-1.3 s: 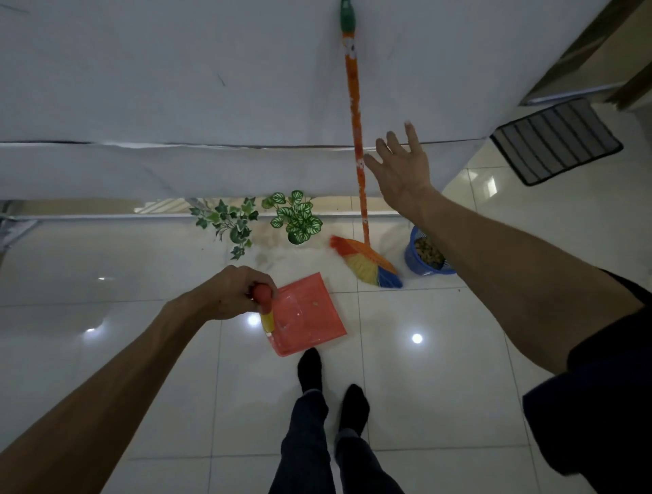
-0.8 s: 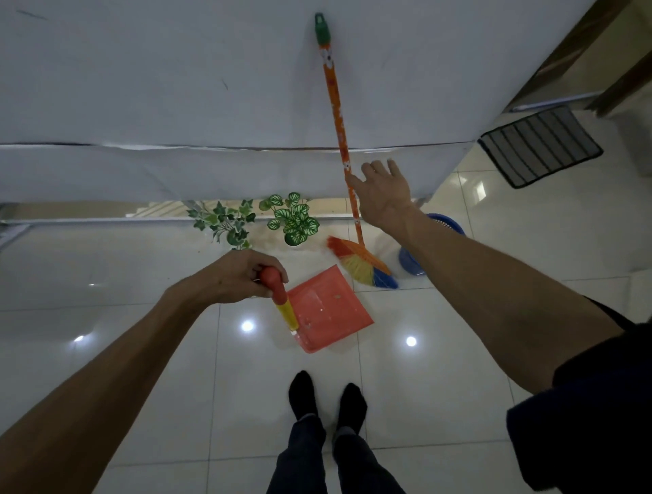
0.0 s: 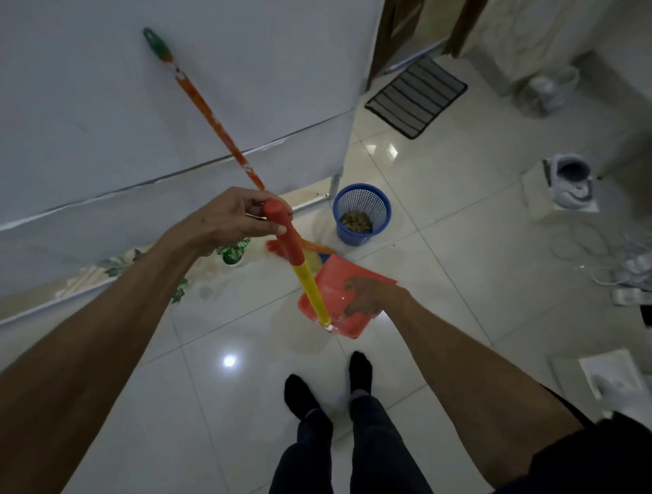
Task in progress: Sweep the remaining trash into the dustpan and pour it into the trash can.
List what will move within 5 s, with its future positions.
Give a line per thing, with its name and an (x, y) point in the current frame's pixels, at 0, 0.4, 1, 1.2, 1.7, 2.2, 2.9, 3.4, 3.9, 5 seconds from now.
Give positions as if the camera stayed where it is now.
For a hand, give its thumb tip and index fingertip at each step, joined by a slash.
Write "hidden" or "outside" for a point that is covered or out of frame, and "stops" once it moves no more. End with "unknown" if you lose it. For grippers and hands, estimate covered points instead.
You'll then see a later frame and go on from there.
red dustpan with long yellow and red handle: (334, 293) (414, 250) (412, 206) (410, 194) (409, 180) (418, 170) (344, 307) (249, 363) (253, 307) (264, 296)
left hand: (284, 232)/(291, 214) (334, 183)/(331, 169) (339, 180)/(326, 172) (316, 181)/(305, 171) (291, 248)/(284, 234) (305, 252)/(306, 235) (303, 253)/(295, 227) (235, 280)/(210, 290) (231, 269)/(219, 261) (234, 237)/(239, 230)
right hand: (342, 315)/(345, 286) (379, 256)/(373, 267) (372, 211)/(369, 217) (367, 201)/(362, 208) (357, 212)/(357, 218) (365, 206)/(366, 205) (347, 246)/(347, 252) (232, 305)/(228, 285) (229, 276)/(221, 265) (245, 243)/(240, 227)

